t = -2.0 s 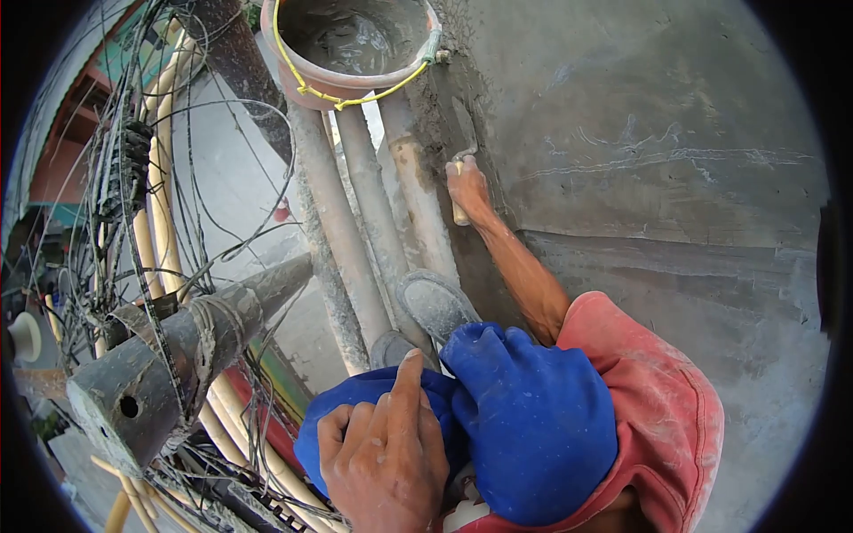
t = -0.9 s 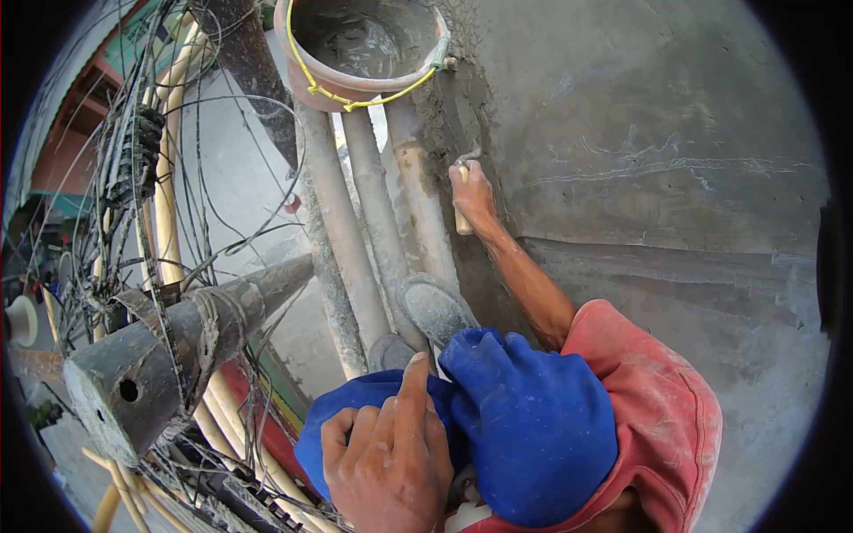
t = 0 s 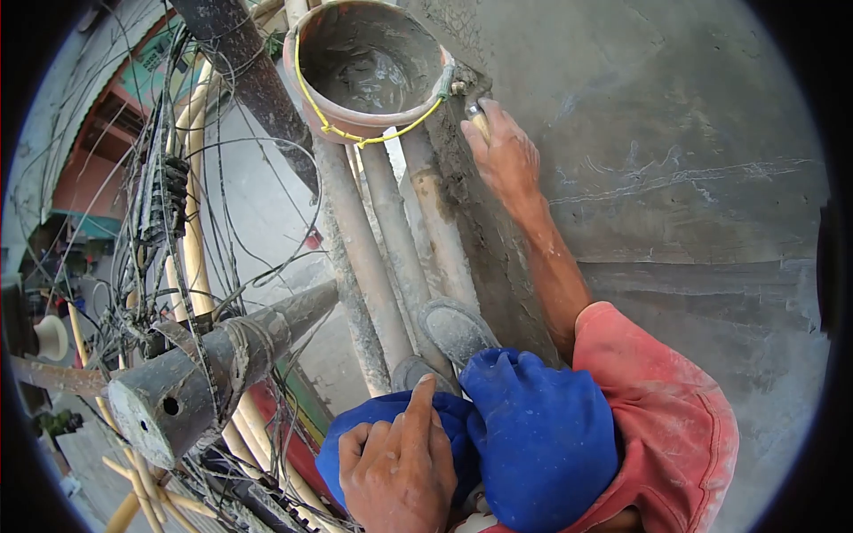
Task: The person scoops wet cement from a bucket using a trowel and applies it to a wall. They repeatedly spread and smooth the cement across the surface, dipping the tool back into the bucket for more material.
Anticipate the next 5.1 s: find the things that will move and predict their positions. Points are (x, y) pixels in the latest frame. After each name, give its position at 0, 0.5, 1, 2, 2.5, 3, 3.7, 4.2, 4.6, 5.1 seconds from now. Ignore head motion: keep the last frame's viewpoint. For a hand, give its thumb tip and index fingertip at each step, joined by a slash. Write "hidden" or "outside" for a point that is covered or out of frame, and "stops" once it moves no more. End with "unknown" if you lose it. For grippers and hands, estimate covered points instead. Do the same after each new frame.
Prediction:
steel trowel with wooden handle: (469, 107) (368, 31) (459, 124) (507, 249) (507, 231) (505, 205) (496, 196) (482, 218) (486, 189) (478, 205)
left hand: (433, 420)/(430, 381) (425, 412)/(422, 374) (427, 418)/(425, 379) (426, 424)/(425, 384) (425, 423)/(424, 385) (426, 421)/(424, 382) (426, 432)/(419, 384) stops
right hand: (466, 128)/(479, 109) (388, 31)/(391, 30) (467, 164)/(483, 145) (482, 257)/(489, 269) (480, 240)/(490, 247) (475, 219)/(482, 227) (476, 204)/(480, 218) (470, 217)/(469, 233) (472, 194)/(472, 211) (464, 213)/(469, 226)

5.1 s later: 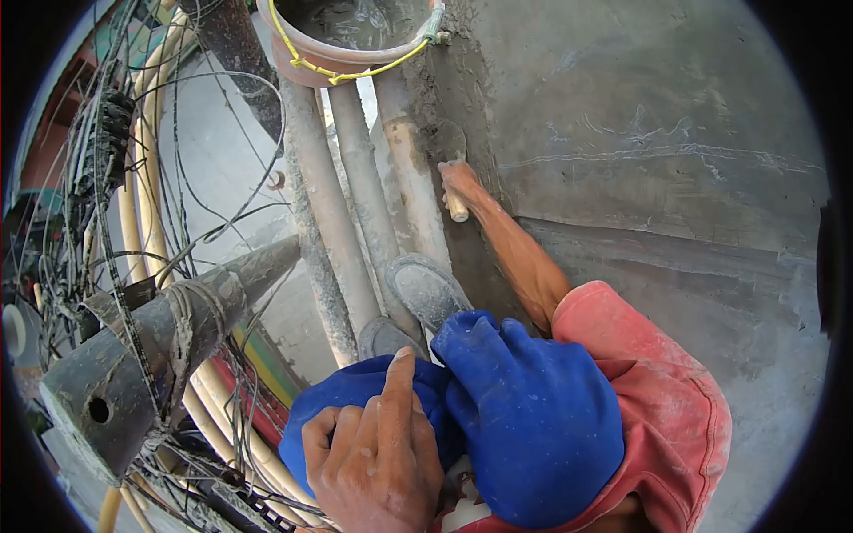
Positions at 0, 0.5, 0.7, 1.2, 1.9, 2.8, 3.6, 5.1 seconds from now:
steel trowel with wooden handle: (454, 159) (492, 164) (513, 161) (569, 144) (532, 289) (554, 283) (541, 280) (521, 261)
right hand: (439, 166)/(444, 180) (469, 178)/(480, 187) (490, 174)/(495, 180) (542, 67)/(547, 87) (523, 310)/(532, 309) (543, 300)/(552, 305) (532, 303)/(544, 303) (507, 282)/(521, 279)

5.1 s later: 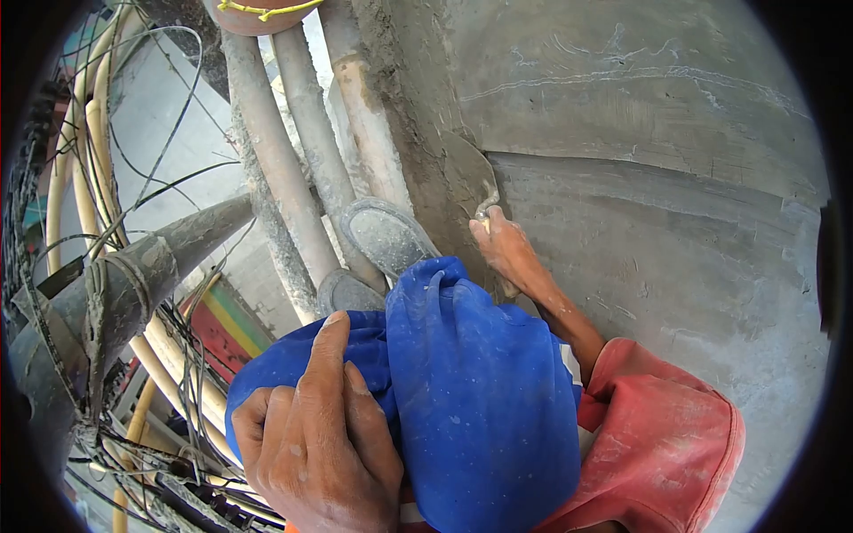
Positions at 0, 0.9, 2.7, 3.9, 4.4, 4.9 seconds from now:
steel trowel with wooden handle: (488, 200) (462, 139) outside outside outside outside
left hand: (340, 377)/(332, 324) (352, 371)/(337, 318) (332, 353)/(319, 296) (339, 348)/(329, 301) (335, 346)/(324, 301) (340, 365)/(326, 309)
right hand: (473, 223)/(489, 220) (440, 164)/(455, 166) outside outside outside outside

